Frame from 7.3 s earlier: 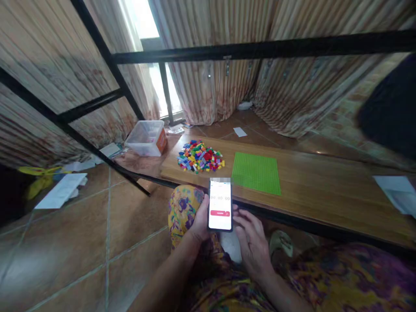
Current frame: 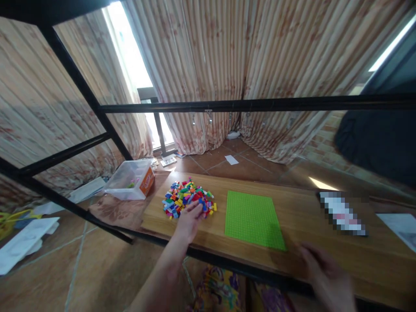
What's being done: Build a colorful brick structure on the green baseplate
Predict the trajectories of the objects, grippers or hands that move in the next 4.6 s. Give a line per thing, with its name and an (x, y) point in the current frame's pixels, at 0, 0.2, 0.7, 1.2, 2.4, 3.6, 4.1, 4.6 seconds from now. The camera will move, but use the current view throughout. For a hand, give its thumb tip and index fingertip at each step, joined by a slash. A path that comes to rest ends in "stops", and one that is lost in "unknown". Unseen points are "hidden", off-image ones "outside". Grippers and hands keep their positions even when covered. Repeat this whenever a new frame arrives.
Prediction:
blue brick: hidden (224, 227) (222, 226) (253, 224) (251, 226) hidden (201, 205) hidden
blue brick: hidden (219, 223) (217, 224) (204, 216) hidden hidden hidden hidden
left hand: (202, 205)/(200, 202) (223, 226)/(220, 223) (223, 227)/(220, 225) (206, 218)/(205, 213) (189, 212)/(185, 203) (196, 206)/(199, 202) stops

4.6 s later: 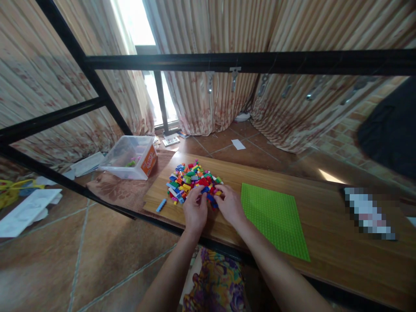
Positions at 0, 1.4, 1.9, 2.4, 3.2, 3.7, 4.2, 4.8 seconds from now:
blue brick: hidden (242, 202) (276, 225) (290, 222) stops
yellow brick: hidden hidden (228, 194) (263, 209) stops
left hand: (205, 194)/(205, 187) (219, 195)/(216, 189) (232, 195)/(232, 195) (260, 209)/(264, 209) (257, 208)/(262, 206) (262, 209)/(263, 206) stops
right hand: (216, 195)/(212, 188) (244, 207)/(241, 202) (279, 232)/(274, 225) (295, 230)/(287, 223) (295, 227)/(288, 221) stops

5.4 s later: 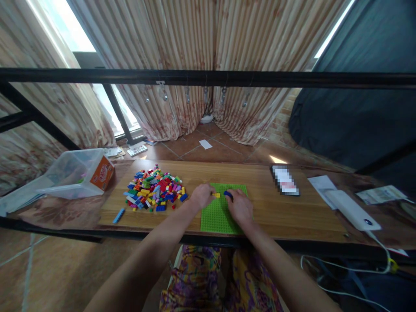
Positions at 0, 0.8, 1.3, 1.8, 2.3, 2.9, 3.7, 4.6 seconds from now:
left hand: (213, 197)/(215, 195) (212, 194)/(213, 200) (213, 194)/(214, 195) (212, 193)/(214, 195) (209, 196)/(215, 193) (221, 205)/(223, 194) (216, 207)/(222, 195) (184, 211)/(185, 199)
right hand: (228, 195)/(226, 192) (221, 194)/(221, 194) (220, 195)/(220, 194) (222, 196)/(222, 192) (226, 197)/(222, 195) (225, 197)/(222, 196) (225, 198)/(222, 196) (220, 176)/(216, 177)

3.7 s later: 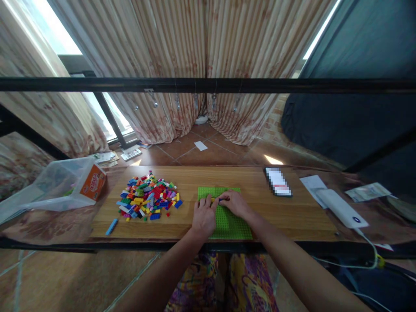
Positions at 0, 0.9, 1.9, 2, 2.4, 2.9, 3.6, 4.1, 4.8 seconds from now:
left hand: (212, 212)/(218, 200) (179, 219)/(180, 207) (180, 206)/(180, 201) (179, 205)/(180, 200) (183, 206)/(186, 196) (210, 214)/(216, 201) (210, 213)/(215, 200) (167, 222)/(168, 210) (157, 219)/(159, 214)
right hand: (220, 202)/(218, 201) (215, 181)/(211, 182) (209, 180)/(208, 176) (215, 178)/(211, 174) (220, 203)/(218, 196) (217, 201)/(216, 202) (226, 194)/(222, 195) (226, 194)/(224, 195) (200, 228)/(195, 228)

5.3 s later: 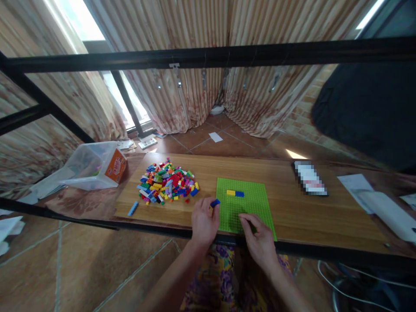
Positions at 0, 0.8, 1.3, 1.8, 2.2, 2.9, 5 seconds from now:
blue brick: (215, 203) (228, 199) stops
left hand: (215, 205)/(215, 202) (232, 204)/(225, 195) (228, 204)/(227, 198) (228, 205)/(227, 198) (228, 209)/(229, 201) (226, 206)/(228, 198) (223, 200)/(225, 205)
right hand: (243, 220)/(238, 218) (241, 201)/(236, 201) (233, 199)/(227, 198) (232, 199)/(227, 198) (231, 200)/(227, 201) (233, 194)/(226, 195) (231, 199)/(229, 204)

